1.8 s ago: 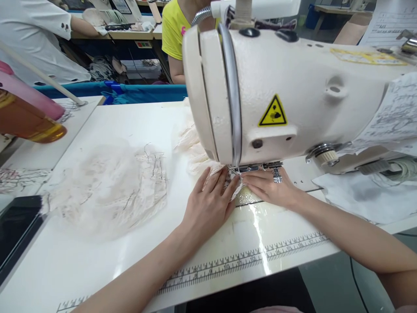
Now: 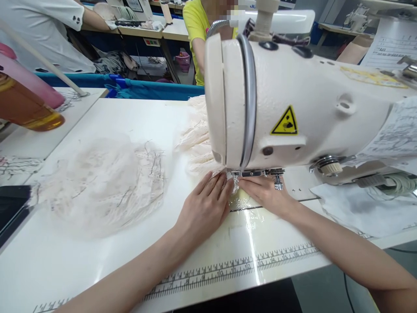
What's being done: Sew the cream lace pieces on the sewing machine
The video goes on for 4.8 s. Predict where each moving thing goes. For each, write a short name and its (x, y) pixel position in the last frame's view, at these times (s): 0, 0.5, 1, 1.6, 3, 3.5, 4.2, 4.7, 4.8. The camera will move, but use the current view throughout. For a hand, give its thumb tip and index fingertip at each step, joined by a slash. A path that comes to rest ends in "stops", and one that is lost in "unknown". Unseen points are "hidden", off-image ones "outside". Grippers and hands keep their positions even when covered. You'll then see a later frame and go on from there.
cream lace piece: (104, 186) (104, 186) (104, 186) (104, 186) (104, 186) (119, 183) (107, 192) (102, 198) (86, 198)
left hand: (229, 198)/(235, 181) (231, 194)/(236, 180) (232, 195)/(235, 180) (233, 194)/(234, 178) (185, 168)/(182, 155) (129, 187)/(121, 175) (69, 218)/(92, 204) (50, 202)/(67, 202) outside
right hand: (247, 185)/(238, 184) (245, 180)/(239, 180) (240, 195)/(236, 185) (238, 194)/(234, 179) (249, 176)/(252, 179) (251, 185)/(244, 177) stops

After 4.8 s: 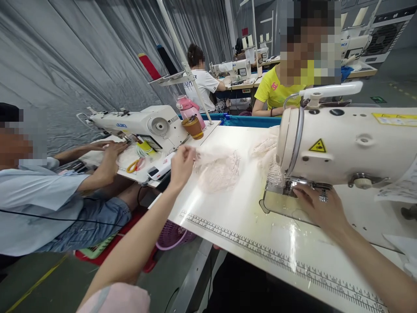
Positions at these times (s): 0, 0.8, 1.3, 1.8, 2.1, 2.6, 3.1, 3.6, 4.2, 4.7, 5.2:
cream lace piece: (216, 167) (277, 210) (272, 227) (274, 222) (272, 213) (270, 205) (269, 199) (270, 199) (271, 196) (277, 191) (277, 185)
left hand: (194, 148)/(196, 152) (251, 214)/(255, 207) (281, 210)/(284, 199) (285, 196)/(278, 196) (279, 188)/(274, 189) (285, 205)/(291, 193) (285, 197)/(289, 188) (285, 198)/(290, 187) (286, 198)/(291, 187) (259, 211)/(265, 208) (272, 187)/(279, 194)
right hand: (298, 191)/(296, 189) (300, 186)/(298, 187) (303, 187)/(298, 185) (291, 204)/(289, 196) (298, 199)/(291, 199) (302, 198)/(290, 197) (305, 202)/(287, 194) (303, 199)/(288, 193) (302, 194)/(290, 193) (301, 200)/(289, 195) (294, 197)/(287, 195)

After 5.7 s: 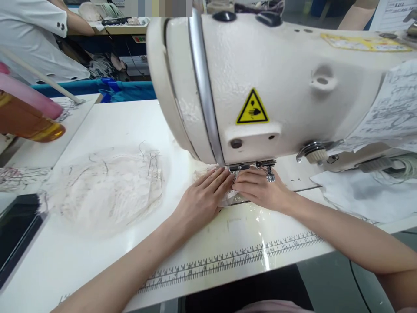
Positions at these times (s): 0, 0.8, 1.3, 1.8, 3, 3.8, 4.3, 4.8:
cream lace piece: (214, 181) (215, 180) (213, 179) (211, 177) (207, 170) stops
left hand: (220, 193)/(235, 178) (225, 195)/(235, 176) (228, 193)/(236, 175) (217, 197)/(234, 181) (224, 196)/(227, 177) (229, 194)/(230, 176) (226, 192)/(234, 182) (221, 190)/(228, 185)
right hand: (240, 186)/(234, 192) (244, 180)/(238, 189) (246, 177)/(236, 180) (244, 182)/(235, 185) (242, 185)/(233, 188) (243, 178)/(238, 177) (245, 177)/(235, 176) (240, 183)/(230, 185)

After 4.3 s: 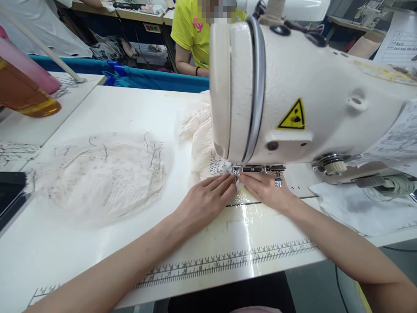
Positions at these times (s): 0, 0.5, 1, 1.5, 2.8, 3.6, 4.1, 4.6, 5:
left hand: (230, 192)/(237, 183) (225, 190)/(231, 186) (223, 191)/(223, 196) (226, 200)/(237, 179) (231, 197)/(236, 175) (230, 196)/(240, 178) (230, 191)/(232, 184) (226, 188)/(231, 182) (226, 189)/(233, 177)
right hand: (249, 179)/(240, 177) (243, 185)/(233, 185) (238, 199)/(233, 197) (238, 205)/(233, 207) (244, 192)/(237, 198) (249, 183)/(244, 183) (242, 190)/(233, 193) (243, 186)/(233, 189) (245, 181)/(237, 183)

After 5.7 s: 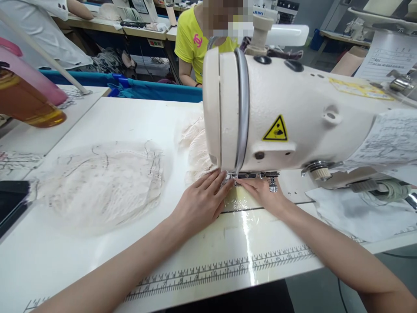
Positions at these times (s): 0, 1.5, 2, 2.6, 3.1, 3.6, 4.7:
cream lace piece: (204, 163) (205, 162) (206, 160) (209, 170) stops
cream lace piece: (103, 183) (103, 183) (103, 183) (104, 186) (75, 188) outside (53, 170)
left hand: (225, 196)/(234, 182) (223, 195)/(230, 177) (228, 197)/(234, 181) (126, 191)/(135, 193) outside unknown
right hand: (242, 184)/(232, 183) (238, 191)/(233, 179) (245, 185)/(242, 182) (246, 188)/(241, 183) (246, 187)/(242, 186) (246, 187)/(240, 184) (245, 189)/(241, 187)

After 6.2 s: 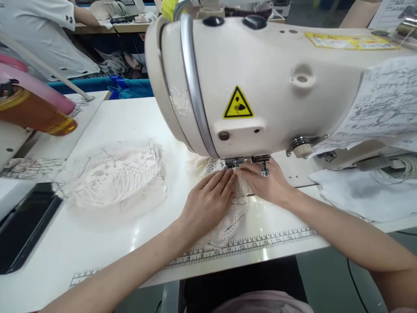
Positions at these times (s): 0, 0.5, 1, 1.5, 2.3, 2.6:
cream lace piece: (220, 209) (220, 204) (220, 204) (218, 197) (217, 180) (218, 177)
left hand: (234, 192)/(238, 177) (231, 186)/(237, 171) (231, 186)/(236, 170) (232, 184)/(236, 169) (205, 207)/(210, 199) (230, 199)/(225, 191)
right hand: (248, 171)/(237, 172) (247, 172)/(236, 165) (244, 174)/(232, 166) (251, 171)/(236, 167) (241, 194)/(239, 187) (241, 185)/(241, 186)

